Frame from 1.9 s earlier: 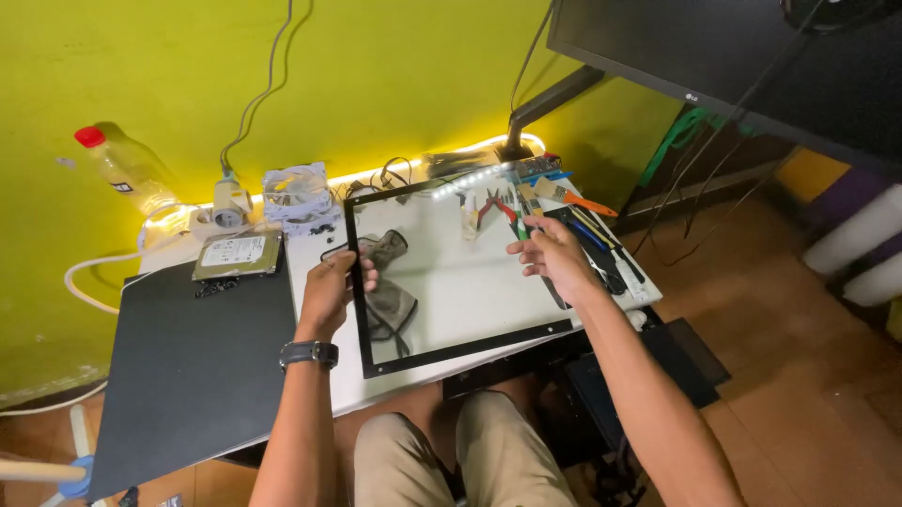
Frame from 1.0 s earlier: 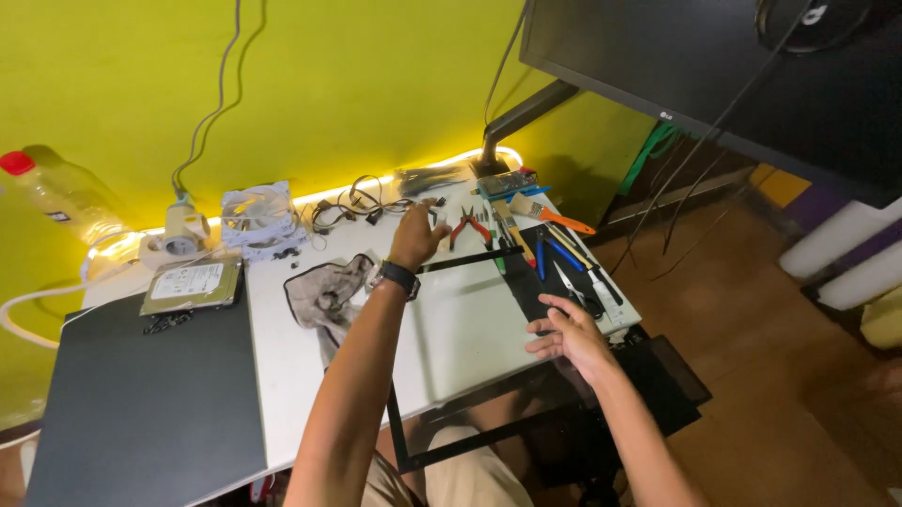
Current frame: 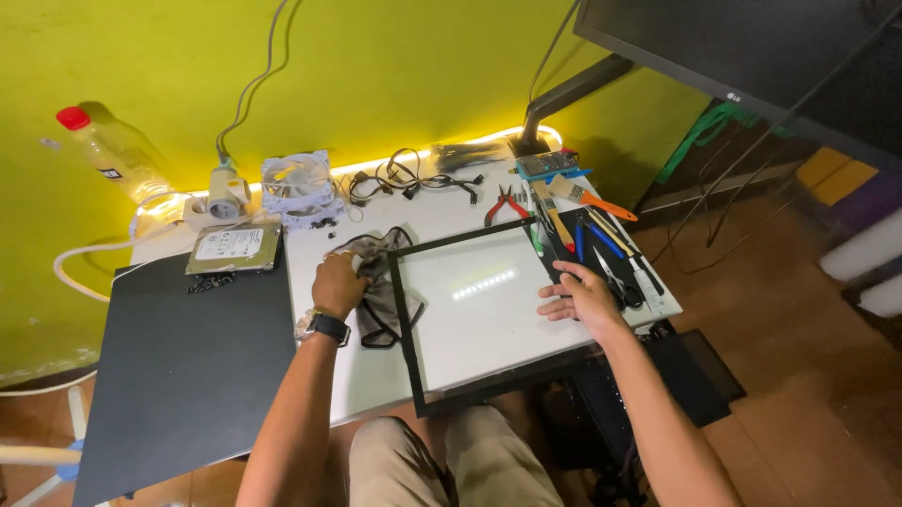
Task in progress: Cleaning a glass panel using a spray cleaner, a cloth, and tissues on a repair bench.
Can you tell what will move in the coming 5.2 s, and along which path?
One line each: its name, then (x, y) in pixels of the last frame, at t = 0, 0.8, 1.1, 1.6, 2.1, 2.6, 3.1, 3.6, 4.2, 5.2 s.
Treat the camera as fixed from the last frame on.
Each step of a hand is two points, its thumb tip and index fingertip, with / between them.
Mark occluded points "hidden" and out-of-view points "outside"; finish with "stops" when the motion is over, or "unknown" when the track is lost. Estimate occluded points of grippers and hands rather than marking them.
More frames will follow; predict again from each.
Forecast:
black-bordered glass panel: (486, 313) (424, 305) (428, 308) (432, 307) (422, 311) stops
small clear spray bottle: (309, 321) (243, 294) (202, 299) (249, 298) (312, 305) (313, 305) (367, 298) (480, 267) (530, 263) (486, 261)
grey striped cloth: (378, 282) (290, 290) (268, 298) (216, 312) (232, 314) stops
left hand: (370, 281)/(353, 261) (251, 303)/(240, 291) (214, 304)/(201, 300) (272, 295)/(255, 295) (337, 306)/(315, 296) (336, 309)/(314, 299) (389, 261)/(385, 261) (413, 282)/(404, 270) (332, 300)/(332, 287) (359, 300)/(342, 284)
right hand: (566, 276)/(557, 264) (491, 267)/(486, 255) (495, 271)/(491, 259) (500, 269)/(495, 258) (477, 281)/(490, 271) (465, 288)/(491, 273) (407, 318)/(409, 275) (488, 257)/(468, 240) (531, 245)/(525, 218) (480, 263)/(478, 241)

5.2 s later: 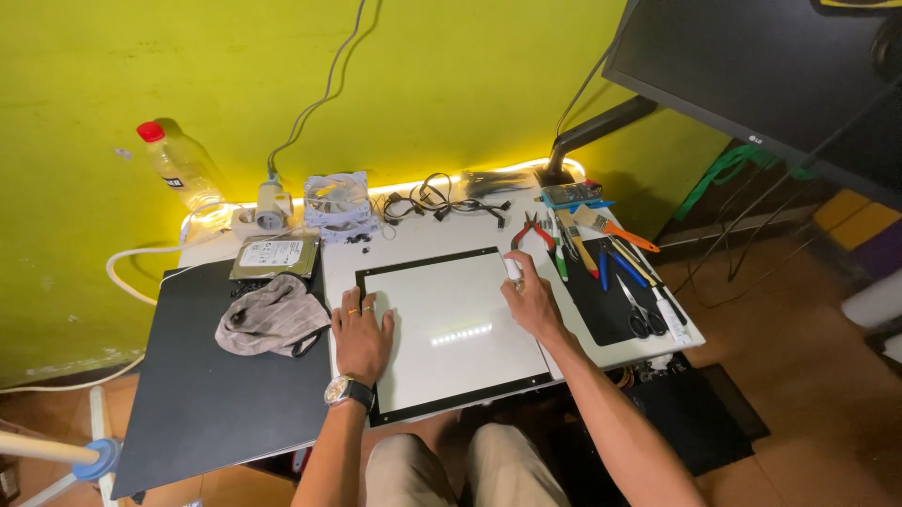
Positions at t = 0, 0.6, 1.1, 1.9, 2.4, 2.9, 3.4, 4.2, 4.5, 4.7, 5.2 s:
small clear spray bottle: (517, 279) (552, 277) (539, 270) (469, 279) (484, 288) (524, 312) (521, 333) (548, 336) (593, 331) (611, 330) (607, 298)
left hand: (389, 311)/(373, 296) (356, 312)/(365, 298) (356, 313)/(361, 302) (359, 318)/(361, 312) (351, 318)/(350, 312) (347, 316)/(344, 308) (358, 323)/(360, 316) stops
right hand: (508, 282)/(506, 261) (541, 281)/(540, 258) (528, 277)/(528, 252) (460, 284)/(454, 256) (477, 294)/(470, 270) (517, 323)/(505, 291) (514, 347)/(500, 320) (540, 348)/(520, 319) (581, 336)/(566, 304) (602, 334)/(587, 305) (597, 307)/(588, 277)

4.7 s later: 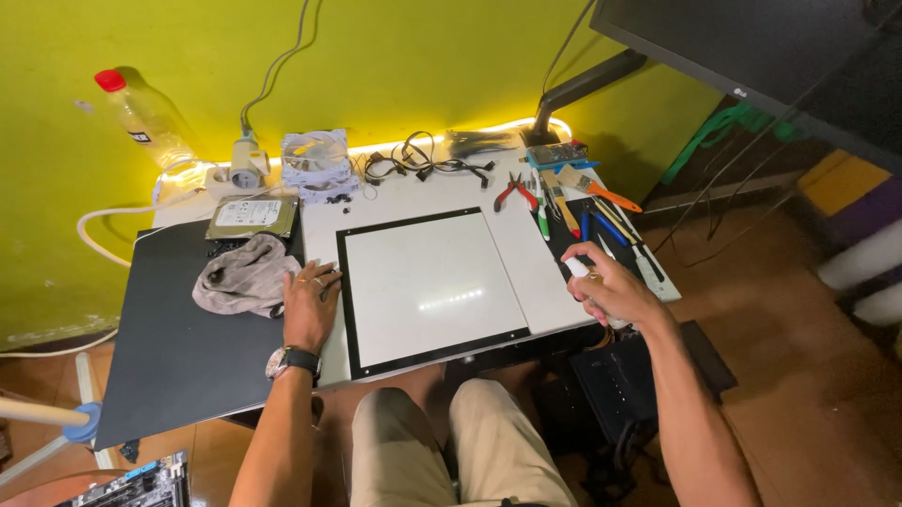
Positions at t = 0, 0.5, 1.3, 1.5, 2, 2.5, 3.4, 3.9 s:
small clear spray bottle: (591, 284) (587, 254) (527, 198) (533, 198) (532, 200) (536, 207) stops
grey striped cloth: (245, 277) (245, 277) (246, 277) (246, 275) (276, 271) (302, 245) (261, 271) (274, 261)
left hand: (340, 282)/(342, 274) (340, 284)/(342, 275) (312, 290)/(303, 278) (303, 276)/(300, 270) (288, 223)/(286, 223) (230, 178)/(210, 169) (233, 276)/(221, 257) (185, 309)/(189, 305)
right hand: (580, 287)/(567, 259) (576, 261)/(569, 231) (513, 202)/(525, 182) (515, 197)/(530, 181) (515, 201)/(541, 181) (339, 225)/(336, 228) (268, 276)/(269, 257) (204, 311)/(199, 304)

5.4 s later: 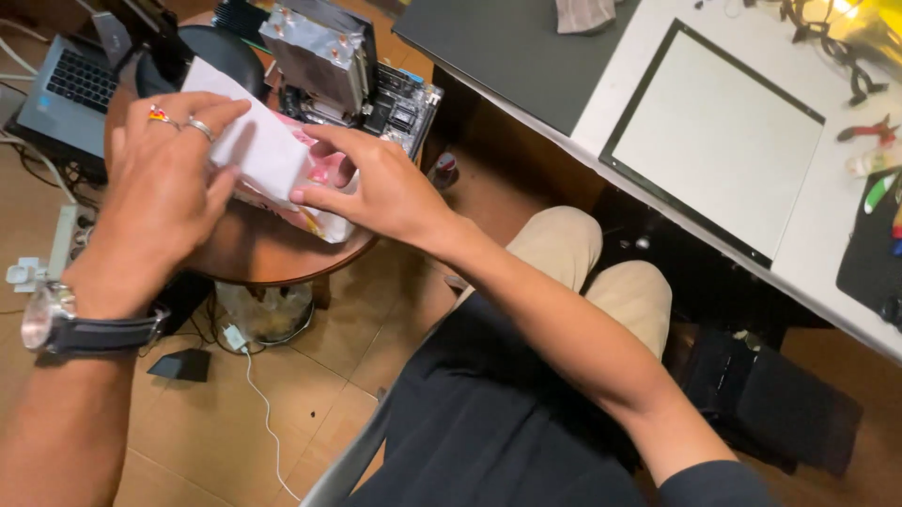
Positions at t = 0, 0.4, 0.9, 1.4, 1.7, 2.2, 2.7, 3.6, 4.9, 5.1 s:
white tissues: (254, 134) (246, 132) (255, 135) (251, 197) (296, 239) (251, 165) (442, 53) outside (860, 54) (831, 48)
pink and white tissue pack: (307, 186) (271, 179) (273, 184) (197, 98) (240, 137) (269, 197) (333, 177) hidden hidden hidden
left hand: (234, 173)/(245, 106) (245, 176)/(226, 131) (279, 207)/(159, 110) (272, 193)/(194, 113) (247, 221)/(205, 115) (240, 192)/(187, 97) (412, 40)/(387, 15) outside outside outside
right hand: (295, 199)/(296, 133) (261, 159)/(268, 160) (240, 141)/(221, 106) (242, 47)/(196, 35) (214, 216)/(251, 132) (231, 113)/(230, 121) outside outside outside outside

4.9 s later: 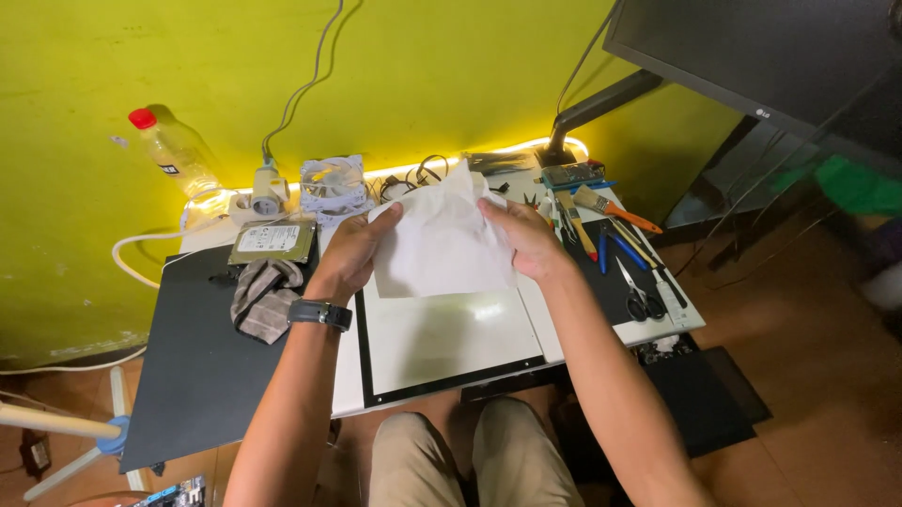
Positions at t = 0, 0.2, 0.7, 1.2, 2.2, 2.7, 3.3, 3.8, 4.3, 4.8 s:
white tissues: (441, 242) (434, 234) (435, 244) (451, 225) (500, 242) (504, 263) (499, 266) (503, 258) (484, 232) (483, 240)
left hand: (404, 207)/(405, 221) (377, 217)/(381, 231) (393, 230)/(360, 187) (389, 221)/(390, 214) (462, 235)/(457, 222) (482, 246)/(480, 245) (477, 254)/(463, 243) (408, 372)/(361, 318) (414, 390)/(362, 315) (399, 412)/(361, 321)
right hand: (475, 203)/(473, 205) (489, 204)/(491, 191) (473, 228)/(473, 198) (487, 213)/(487, 200) (517, 217)/(507, 218) (495, 242)/(494, 238) (489, 252)/(498, 253) (486, 285)/(489, 254) (485, 245)/(489, 215) (454, 246)/(467, 223)

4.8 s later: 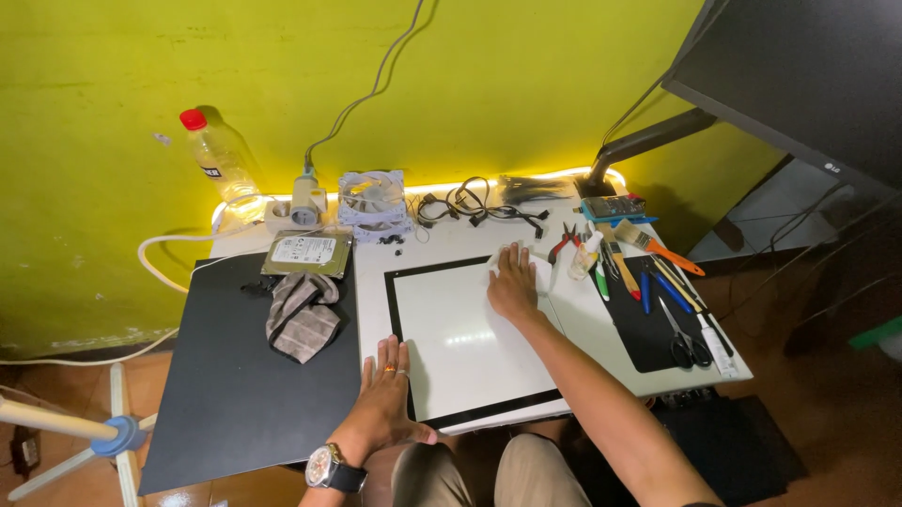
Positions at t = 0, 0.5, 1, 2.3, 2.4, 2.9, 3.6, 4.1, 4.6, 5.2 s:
white tissues: (521, 266) (497, 266) (413, 279) (511, 266) (494, 270) (443, 285) (482, 328) (524, 252) (470, 285) (537, 330)
left hand: (437, 445)/(400, 344) (438, 443)/(401, 345) (441, 440)/(399, 346) (439, 441)/(401, 343) (439, 440)/(400, 344) (436, 439)/(397, 344) (436, 440)/(398, 346) (385, 319)/(395, 297) (395, 319)/(398, 299) (395, 321)/(397, 298)
right hand: (492, 269)/(505, 247) (459, 272)/(470, 249) (387, 311)/(376, 282) (480, 277)/(490, 255) (464, 282)/(472, 258) (440, 315)/(425, 296) (514, 368)/(464, 342) (532, 262)/(524, 250) (468, 305)/(452, 297) (539, 356)/(518, 343)

